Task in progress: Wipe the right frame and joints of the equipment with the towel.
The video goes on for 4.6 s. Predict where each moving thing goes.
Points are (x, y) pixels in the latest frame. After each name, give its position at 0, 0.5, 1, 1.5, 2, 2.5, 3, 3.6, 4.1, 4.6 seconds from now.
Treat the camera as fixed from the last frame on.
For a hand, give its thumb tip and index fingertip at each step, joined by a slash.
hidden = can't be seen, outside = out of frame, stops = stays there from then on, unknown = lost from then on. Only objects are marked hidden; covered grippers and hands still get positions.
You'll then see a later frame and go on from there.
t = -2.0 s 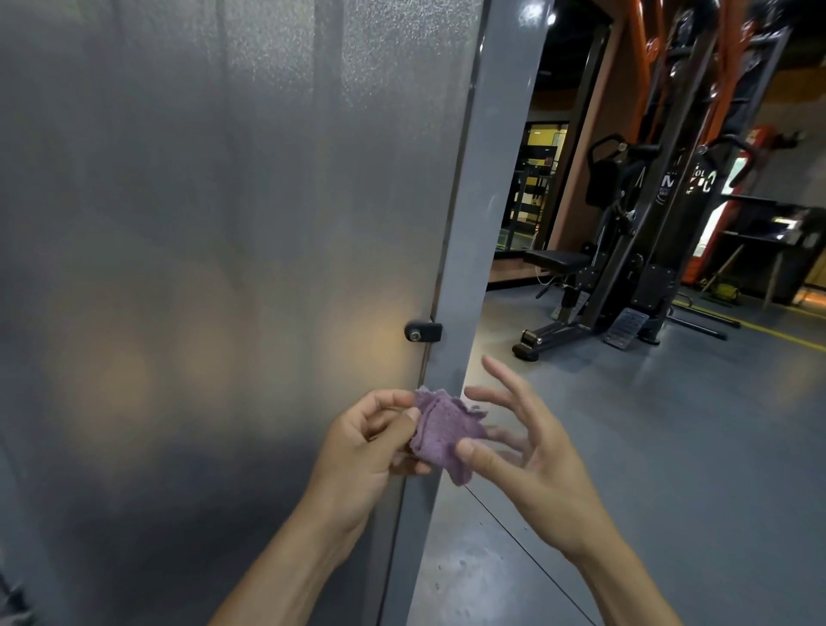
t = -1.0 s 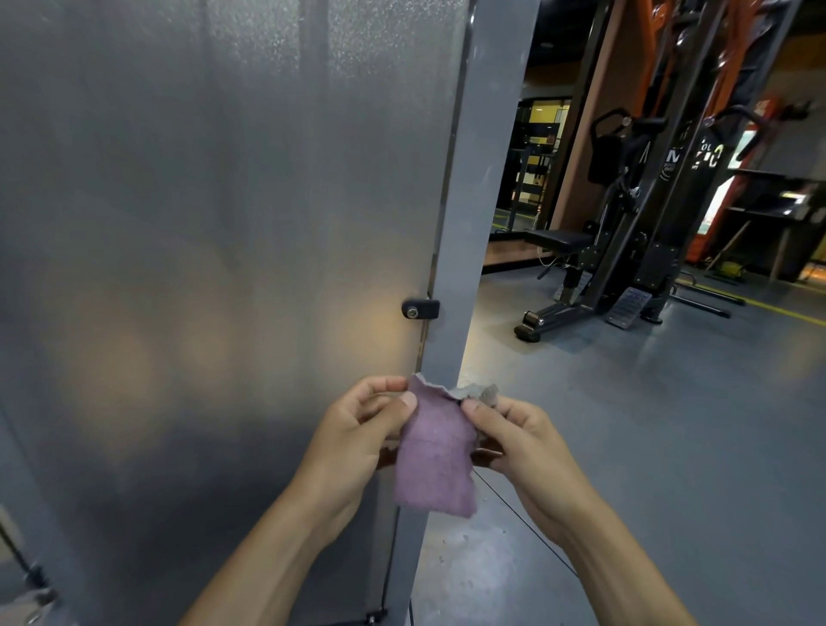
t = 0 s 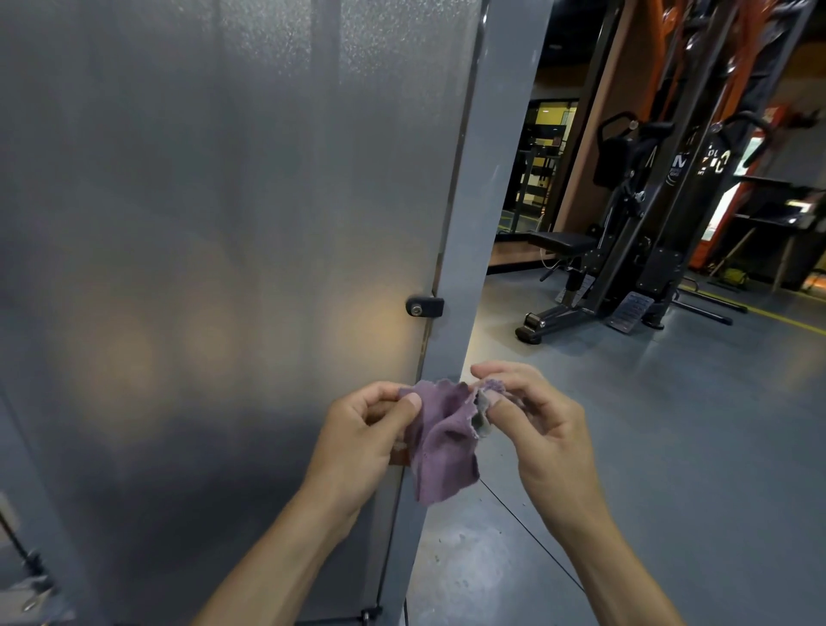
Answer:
purple and gray towel: (447, 436) (454, 442) (434, 418) (435, 419) (445, 432) (440, 433) (438, 443) (455, 457) (453, 429) (536, 357)
left hand: (415, 399)/(424, 397) (436, 437)/(455, 413) (422, 396)/(435, 391) (435, 402)/(436, 394) (440, 411)/(437, 401) (455, 409)/(449, 414) (430, 397)/(420, 384) (438, 459)/(454, 423) (448, 417)/(444, 426) (453, 369)/(453, 365)
right hand: (487, 397)/(477, 396) (480, 397)/(470, 370) (477, 409)/(484, 405) (471, 408)/(490, 403) (480, 406)/(485, 389) (472, 402)/(482, 385) (460, 400)/(447, 405) (473, 398)/(467, 380) (455, 437)/(452, 435) (506, 360)/(523, 352)

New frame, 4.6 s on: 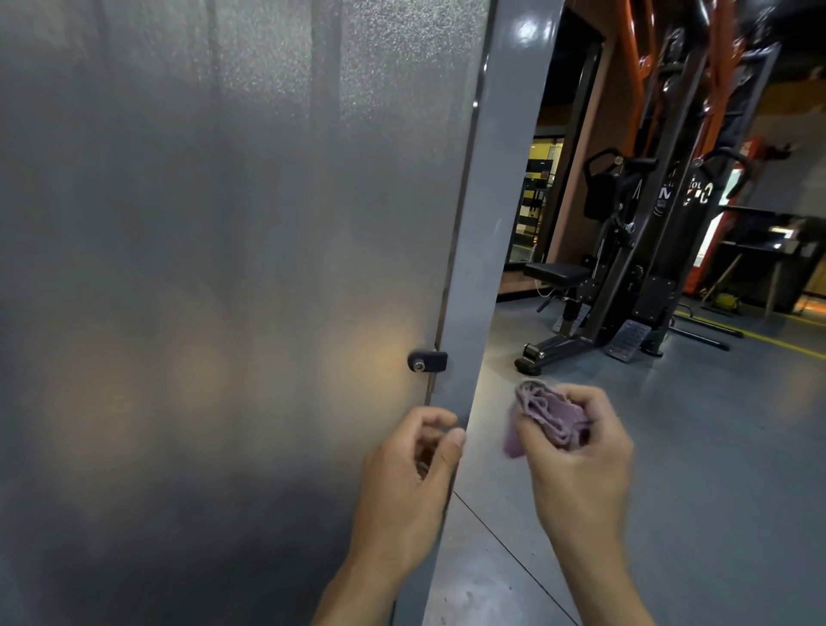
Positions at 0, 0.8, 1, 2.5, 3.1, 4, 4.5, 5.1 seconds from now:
purple and gray towel: (547, 416) (472, 368) (471, 371) (474, 251) (467, 299) (463, 324) (474, 272) (485, 214)
left hand: (460, 430)/(459, 425) (407, 353)/(415, 344) (408, 358)/(422, 347) (415, 365)/(436, 344) (416, 366)/(439, 350) (436, 112)/(459, 26) stops
right hand: (516, 418)/(534, 411) (463, 387)/(461, 358) (462, 389)/(460, 357) (482, 271)/(472, 239) (467, 319)/(456, 287) (456, 352)/(447, 314) (466, 306)/(456, 258) (482, 239)/(473, 198)

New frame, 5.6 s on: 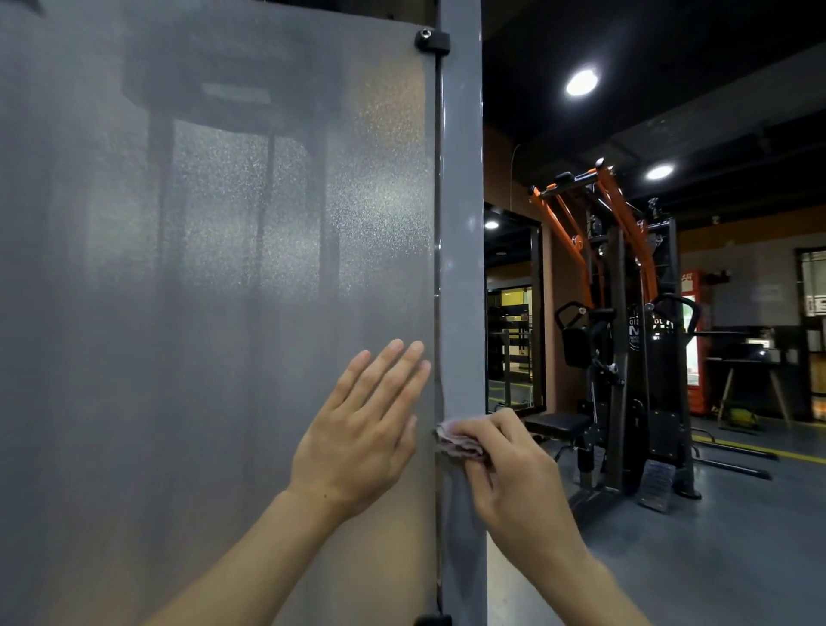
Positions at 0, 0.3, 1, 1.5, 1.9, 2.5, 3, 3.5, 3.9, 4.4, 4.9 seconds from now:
purple and gray towel: (460, 443) (457, 305) (459, 378) outside (560, 591) outside outside outside outside outside outside
left hand: (407, 414)/(418, 357) (406, 413)/(418, 357) (403, 411)/(415, 356) (411, 440)/(419, 383) (451, 581)/(456, 512) outside outside outside outside outside outside
right hand: (466, 461)/(444, 432) (463, 312)/(453, 298) (463, 388)/(452, 367) outside (558, 577)/(559, 576) outside outside outside outside outside outside

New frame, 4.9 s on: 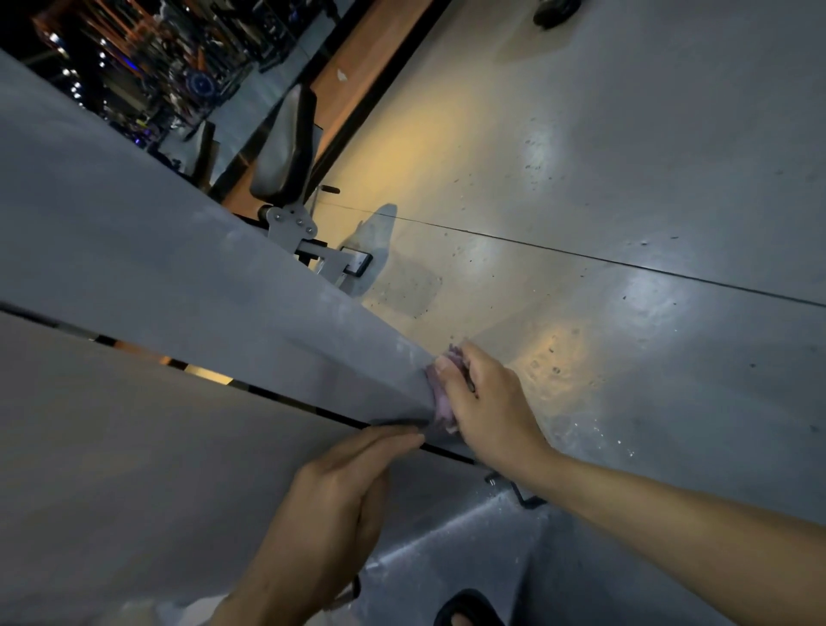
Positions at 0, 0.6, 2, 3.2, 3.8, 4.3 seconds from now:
purple and gray towel: (445, 390) (436, 382) (340, 315) (448, 397) (479, 384) (404, 333)
left hand: (379, 462)/(421, 436) (353, 449)/(400, 419) (278, 424)/(325, 417) (341, 426)/(381, 424) (371, 438)/(416, 423) (354, 453)/(403, 432)
right hand: (444, 357)/(449, 385) (431, 348)/(439, 377) (346, 273)/(339, 316) (441, 364)/(450, 392) (485, 373)/(481, 394) (400, 308)/(410, 340)

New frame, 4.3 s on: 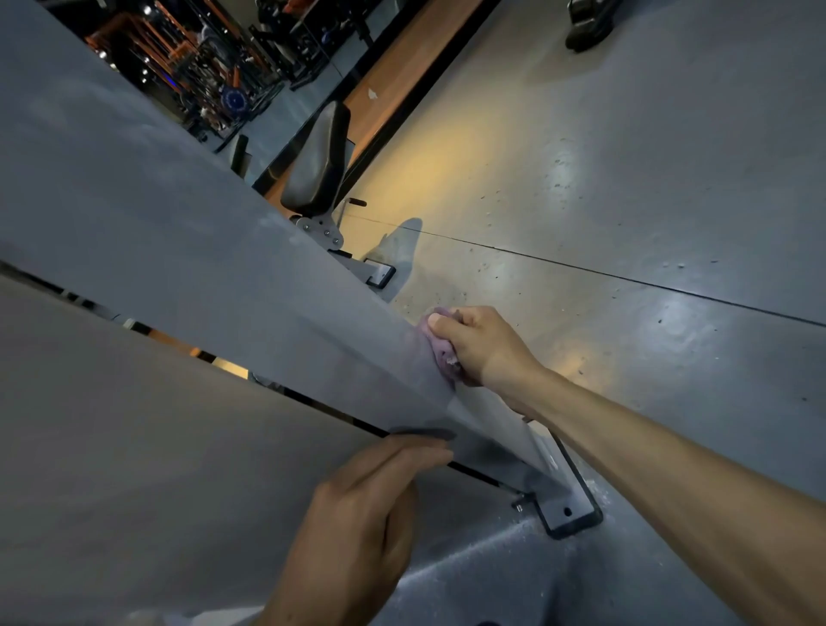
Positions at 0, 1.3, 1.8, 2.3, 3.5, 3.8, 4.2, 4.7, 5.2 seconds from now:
purple and gray towel: (443, 348) (425, 330) (364, 275) (312, 225) (192, 129) (189, 132) (265, 194) (348, 299) (217, 210)
left hand: (394, 471)/(447, 452) (382, 440)/(427, 420) (364, 427)/(409, 405) (310, 406)/(363, 381) (275, 413)/(312, 375) (265, 415)/(302, 377) (258, 408)/(305, 382) (232, 416)/(291, 394) (224, 414)/(286, 390)
right hand: (438, 322)/(450, 356) (418, 302)/(410, 339) (367, 245)/(364, 279) (313, 189)/(311, 225) (208, 105)/(181, 137) (203, 100)/(175, 122) (256, 152)/(253, 193) (352, 255)/(346, 288) (208, 142)/(215, 183)

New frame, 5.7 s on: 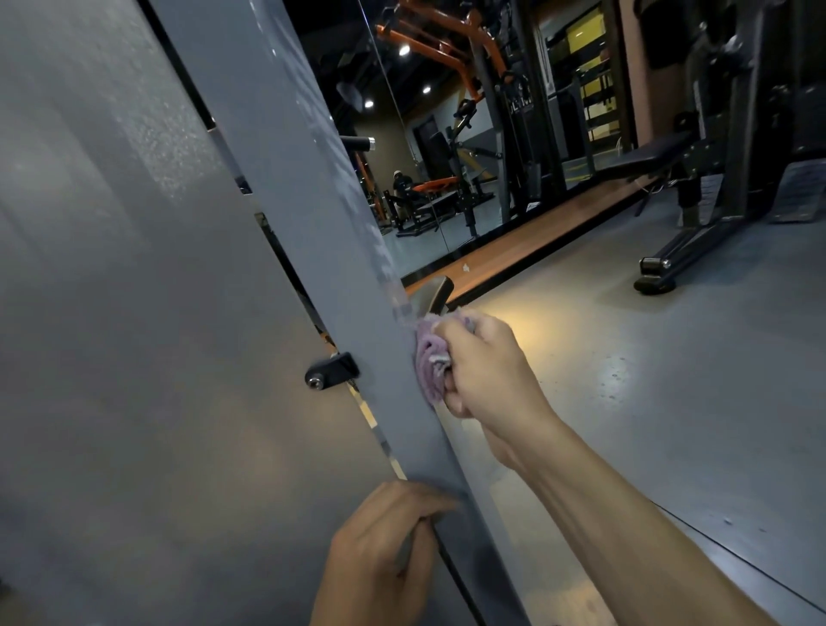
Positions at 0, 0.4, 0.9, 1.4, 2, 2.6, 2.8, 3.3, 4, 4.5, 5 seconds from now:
purple and gray towel: (434, 358) (475, 352) (435, 390) (422, 369) (407, 329) (384, 289) (321, 160) (418, 346) (414, 315) (394, 272) (367, 219)
left hand: (414, 503)/(453, 502) (331, 438)/(356, 412) (340, 377)/(321, 300) (342, 375)/(326, 301) (338, 366)/(325, 297) (340, 372)/(324, 300) (341, 370)/(319, 297) (346, 371)/(326, 300) (342, 370)/(325, 300) (338, 375)/(326, 301) (265, 224)/(206, 98)
right hand: (443, 329)/(448, 351) (480, 335)/(475, 343) (415, 429)/(449, 339) (386, 427)/(438, 320) (352, 410)/(422, 286) (343, 374)/(405, 249) (265, 252)/(351, 117) (385, 435)/(427, 317) (421, 352)/(424, 284) (399, 304)/(405, 247) (366, 238)/(381, 199)

